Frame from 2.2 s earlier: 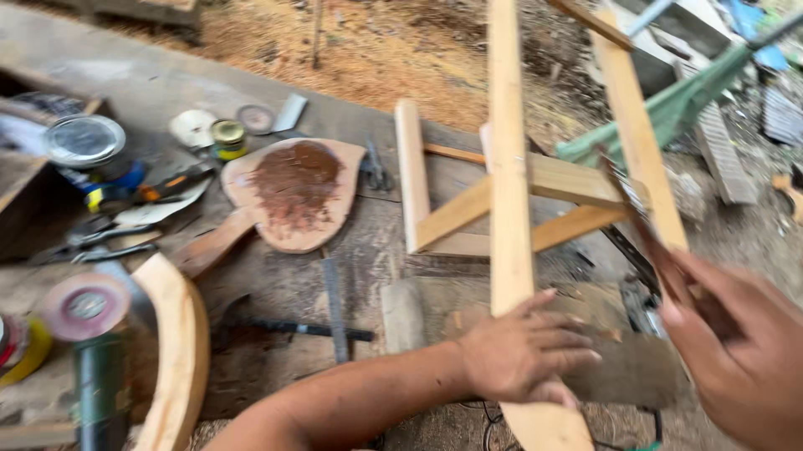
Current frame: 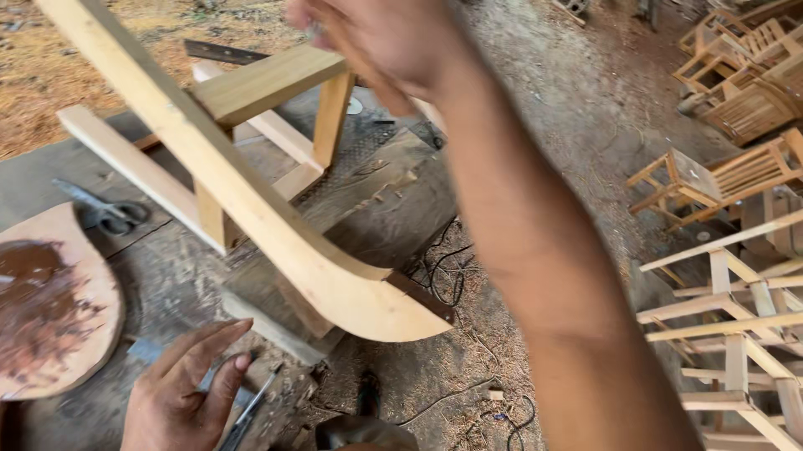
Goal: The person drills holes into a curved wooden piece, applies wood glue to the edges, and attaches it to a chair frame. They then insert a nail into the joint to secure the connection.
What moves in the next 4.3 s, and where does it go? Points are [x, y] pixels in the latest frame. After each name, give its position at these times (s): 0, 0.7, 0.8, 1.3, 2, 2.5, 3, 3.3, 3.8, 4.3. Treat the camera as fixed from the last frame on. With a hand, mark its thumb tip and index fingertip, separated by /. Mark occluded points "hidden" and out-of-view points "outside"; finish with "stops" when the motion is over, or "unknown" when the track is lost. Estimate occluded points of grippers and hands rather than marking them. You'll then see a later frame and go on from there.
wooden glue spatula: hidden [533, 207] [536, 205] [579, 212] [558, 203] [561, 185] [563, 178] [562, 191] [554, 169] [549, 176]
left hand: [246, 359]/[244, 328] [345, 276]/[328, 285] [343, 274]/[327, 286] [341, 271]/[327, 287] [341, 273]/[326, 288] [342, 272]/[326, 289] [346, 274]/[327, 291] [347, 275]/[329, 292] [344, 282]/[332, 297] [343, 284]/[330, 299]

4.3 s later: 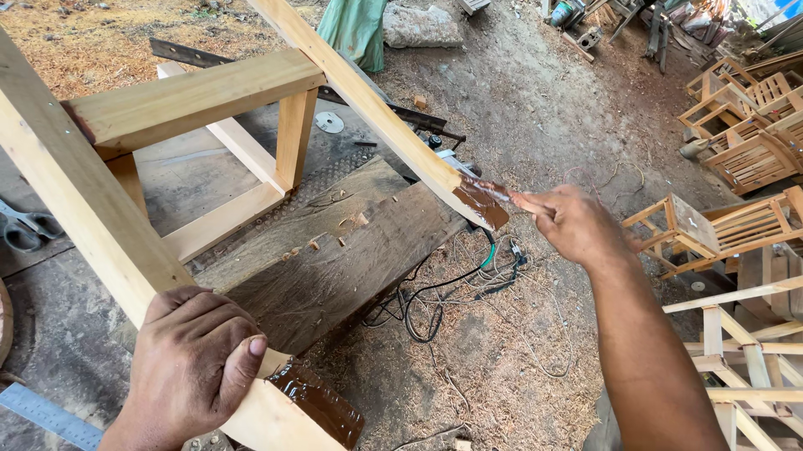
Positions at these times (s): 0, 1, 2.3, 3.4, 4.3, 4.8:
wooden glue spatula: [524, 203] [529, 200] [489, 238] [478, 270] [452, 305] [476, 263]
right hand: [537, 220]/[526, 203] [540, 222]/[540, 201] [488, 260]/[495, 236] [478, 287]/[479, 268] [455, 309]/[445, 291] [464, 280]/[472, 264]

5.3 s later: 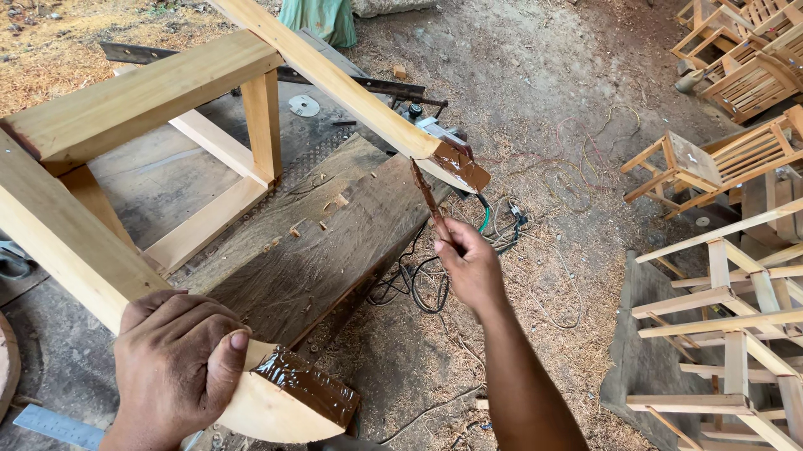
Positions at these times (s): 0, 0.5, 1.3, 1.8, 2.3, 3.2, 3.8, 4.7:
wooden glue spatula: [439, 223] [501, 191] [490, 257] [521, 248] [227, 38] [148, 314] outside outside
left hand: [239, 323]/[240, 338] [244, 321]/[240, 339] [234, 328]/[234, 341] [248, 322]/[243, 327] [333, 321]/[315, 270] outside outside outside
right hand: [437, 245]/[440, 225] [513, 211]/[513, 184] [478, 273]/[489, 251] [519, 254]/[530, 234] [197, 45]/[172, 5] [175, 288]/[168, 274] [225, 370]/[223, 373] outside

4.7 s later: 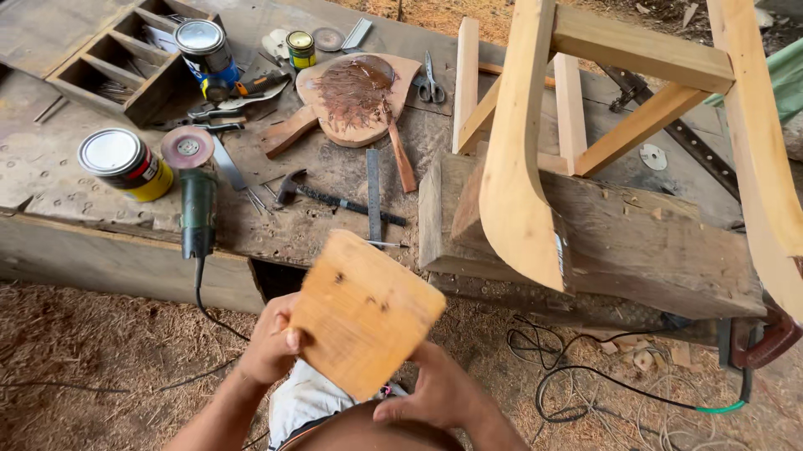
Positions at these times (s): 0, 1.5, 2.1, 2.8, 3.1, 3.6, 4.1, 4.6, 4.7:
curved wooden backrest piece: [364, 313] outside outside [610, 362] [611, 348] [607, 328] stops
left hand: [303, 337]/[336, 308] outside [558, 173]/[559, 166] [445, 225]/[438, 216] [445, 228]/[447, 216] [446, 225]/[453, 212] [446, 221]/[451, 208] [451, 222]/[457, 209] [452, 223]/[458, 210]
right hand: [376, 416]/[374, 347] outside/[500, 422] outside outside/[666, 401] [662, 432]/[662, 393] [644, 399]/[646, 367] [642, 392]/[638, 359] [638, 384]/[644, 355] [638, 382]/[641, 350]

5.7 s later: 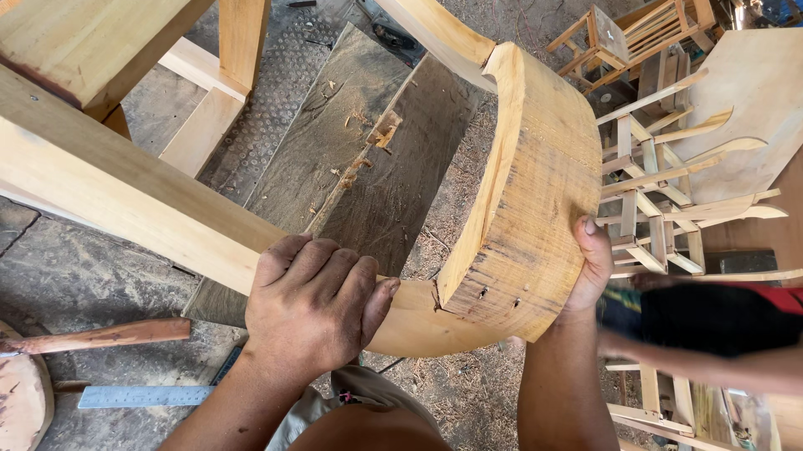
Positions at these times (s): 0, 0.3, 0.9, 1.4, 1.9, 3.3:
curved wooden backrest piece: [533, 194] [535, 196] [552, 203] [533, 218] [561, 217] [554, 154]
left hand: [390, 278]/[368, 266] [390, 271]/[369, 262] [406, 271]/[386, 272] [472, 312]/[448, 256] [566, 283]/[526, 190] [477, 240]/[459, 218]
right hand: [590, 218]/[543, 186] [593, 216]/[546, 183] [599, 244]/[588, 187] [538, 330]/[509, 252] [505, 317]/[474, 282] [503, 150]/[526, 107]

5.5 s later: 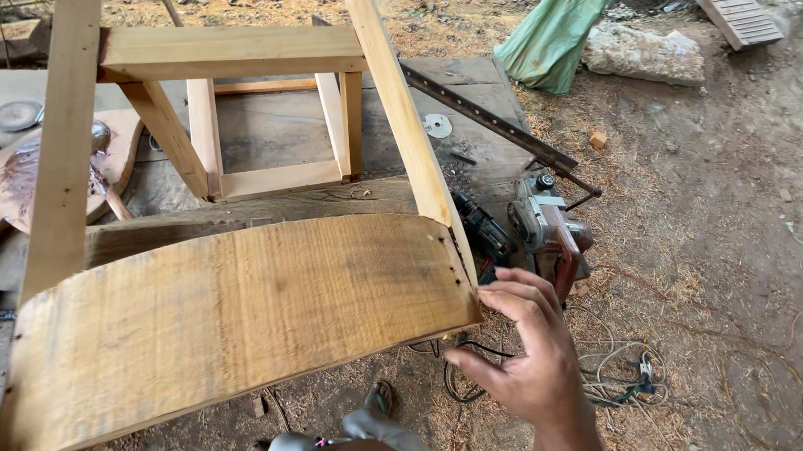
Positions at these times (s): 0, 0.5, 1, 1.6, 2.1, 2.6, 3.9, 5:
curved wooden backrest piece: [238, 313] [282, 309] [375, 260] [400, 278] [381, 266] [370, 263] [356, 252] [372, 267]
right hand: [446, 357]/[483, 290] [496, 327]/[451, 211] [495, 247]/[442, 219] [392, 227]/[390, 228] [394, 234]/[394, 228] [394, 228]/[391, 224] [398, 229]/[382, 226] [398, 231]/[382, 230]

